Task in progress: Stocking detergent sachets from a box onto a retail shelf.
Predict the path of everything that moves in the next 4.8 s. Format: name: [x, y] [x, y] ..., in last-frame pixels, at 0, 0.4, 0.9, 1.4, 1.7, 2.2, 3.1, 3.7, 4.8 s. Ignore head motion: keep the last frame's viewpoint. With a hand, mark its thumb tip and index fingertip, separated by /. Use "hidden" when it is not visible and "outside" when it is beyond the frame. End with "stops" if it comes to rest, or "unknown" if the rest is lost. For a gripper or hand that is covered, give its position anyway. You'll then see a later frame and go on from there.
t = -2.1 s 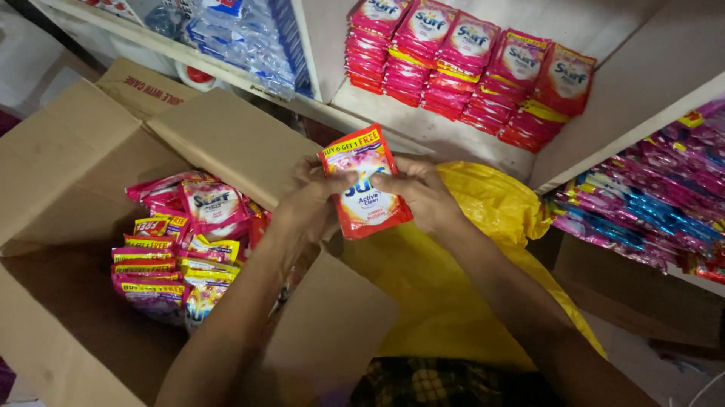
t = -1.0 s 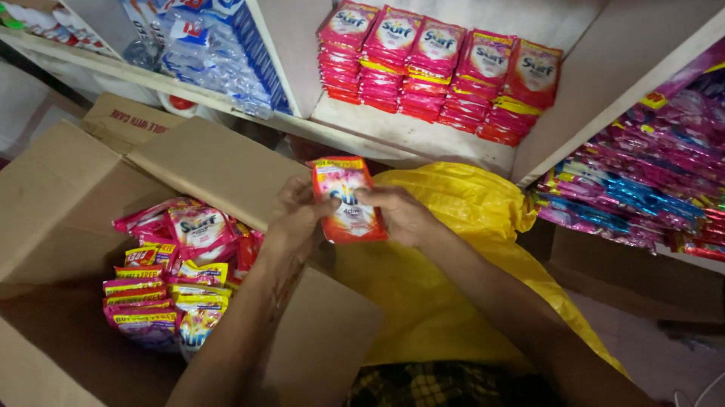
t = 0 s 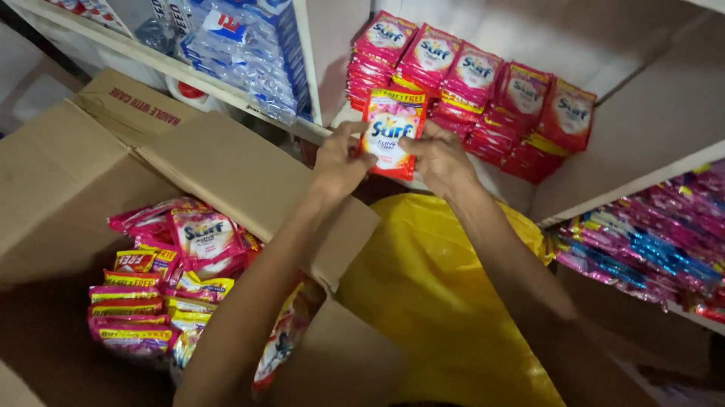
red-orange Surf detergent sachet: [392, 133] [409, 62] [405, 23] [397, 18] [399, 22] [378, 41] stops
yellow Surf detergent sachet: [195, 337] [195, 337] hidden hidden hidden hidden [230, 364] [233, 348] [230, 315]
left hand: [374, 155]/[368, 124] [364, 139]/[361, 119] [387, 120]/[377, 77] [392, 132]/[379, 84] [392, 134]/[379, 90] [343, 94]/[328, 55] [233, 376]/[191, 359] [239, 368]/[185, 335] [218, 333]/[208, 311]
right hand: [402, 140]/[396, 120] [418, 66]/[418, 54] [411, 26]/[414, 9] [389, 43]/[395, 5] [395, 60]/[387, 26] [362, 99]/[350, 64] [238, 338]/[212, 325] [257, 330]/[237, 314] [238, 306]/[217, 268]

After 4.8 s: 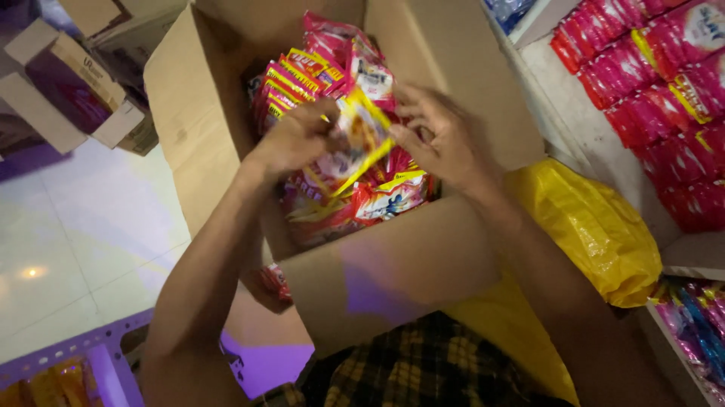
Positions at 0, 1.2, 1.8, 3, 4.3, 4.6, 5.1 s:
yellow Surf detergent sachet: [350, 141] [420, 102] [434, 98] [439, 99] [535, 117] [568, 127] [635, 143]
left hand: [343, 145]/[346, 123] [402, 88]/[400, 69] [401, 90]/[399, 76] [397, 92]/[390, 57] [531, 91]/[527, 77] [569, 92]/[570, 69] [625, 136]/[642, 125]
right hand: [394, 128]/[399, 84] [447, 104]/[440, 93] [475, 97]/[462, 88] [482, 115]/[480, 88] [564, 108]/[552, 95] [593, 122]/[591, 109] [701, 142]/[703, 127]

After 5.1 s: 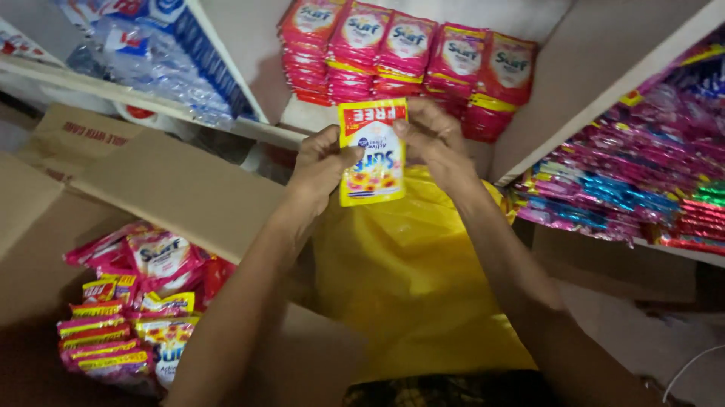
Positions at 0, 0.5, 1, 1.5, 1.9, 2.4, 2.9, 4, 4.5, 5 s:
yellow Surf detergent sachet: [372, 151] [412, 147] [442, 96] [440, 82] [463, 52] [477, 42] [482, 33] [440, 67] stops
yellow Surf detergent sachet: [170, 348] [170, 348] [170, 348] [170, 348] [170, 348] [170, 348] [170, 348] [170, 348] [186, 362] [189, 358]
left hand: [363, 152]/[365, 137] [406, 140]/[398, 108] [424, 95]/[421, 91] [427, 74]/[423, 71] [452, 49]/[459, 33] [479, 18]/[479, 19] [493, 68]/[496, 29] [184, 238]/[159, 205] [211, 324]/[207, 301] [219, 316]/[206, 296]
right hand: [397, 124]/[393, 111] [420, 142]/[418, 132] [459, 108]/[463, 97] [428, 175]/[417, 159] [420, 186]/[406, 178] [425, 175]/[405, 171] [431, 174]/[410, 170] [313, 214]/[307, 193] [226, 319]/[204, 300] [230, 314]/[212, 294]

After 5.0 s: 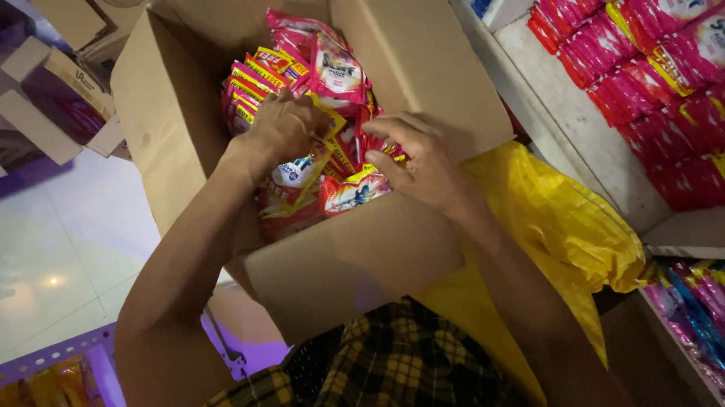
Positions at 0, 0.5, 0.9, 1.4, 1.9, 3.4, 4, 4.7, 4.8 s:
yellow Surf detergent sachet: [299, 162] [313, 147] [359, 105] [377, 106] [403, 113] [531, 117] [590, 115] outside outside
left hand: [329, 149]/[329, 123] [314, 137]/[325, 122] [333, 82]/[325, 66] [325, 78]/[325, 75] [356, 82]/[372, 80] [540, 118]/[548, 90] [647, 96]/[657, 92] outside outside
right hand: [368, 156]/[366, 125] [373, 158]/[374, 121] [384, 138]/[383, 118] [429, 110]/[431, 92] [441, 122]/[444, 82] [557, 135]/[560, 109] [640, 156]/[622, 152] [599, 210]/[616, 189] [596, 203]/[609, 186]

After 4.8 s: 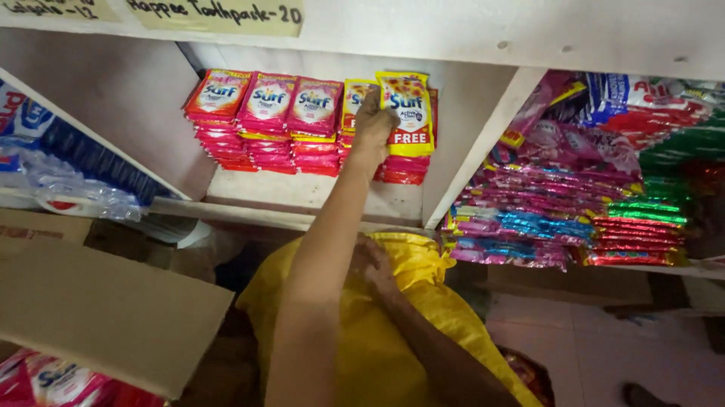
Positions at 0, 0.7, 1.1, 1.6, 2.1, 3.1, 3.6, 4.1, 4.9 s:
left hand: [396, 117]/[390, 84] [405, 119]/[404, 89] [424, 129]/[420, 110] [373, 153]/[372, 125] [125, 303]/[112, 269] outside outside outside outside
right hand: [358, 259]/[353, 242] [360, 271]/[353, 245] [362, 263]/[351, 258] [344, 252]/[344, 246] [295, 286]/[291, 282] outside outside outside outside

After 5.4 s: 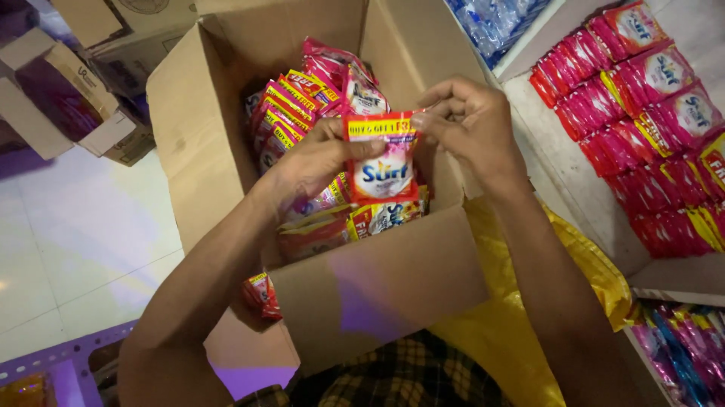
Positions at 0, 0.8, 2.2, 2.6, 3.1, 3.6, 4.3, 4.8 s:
red-orange Surf detergent sachet: [381, 157] [381, 143] [402, 151] [476, 140] [600, 154] [678, 148] outside outside
left hand: [381, 149]/[390, 135] [378, 146]/[378, 112] [386, 134]/[394, 117] [457, 144]/[473, 106] [583, 139]/[599, 125] [593, 136]/[589, 140] [633, 167]/[629, 153] [640, 168]/[633, 154]
right hand: [418, 120]/[419, 104] [398, 135]/[397, 114] [424, 158]/[417, 134] [496, 160]/[494, 115] [624, 173]/[639, 130] [694, 158]/[701, 132] outside [707, 104]/outside

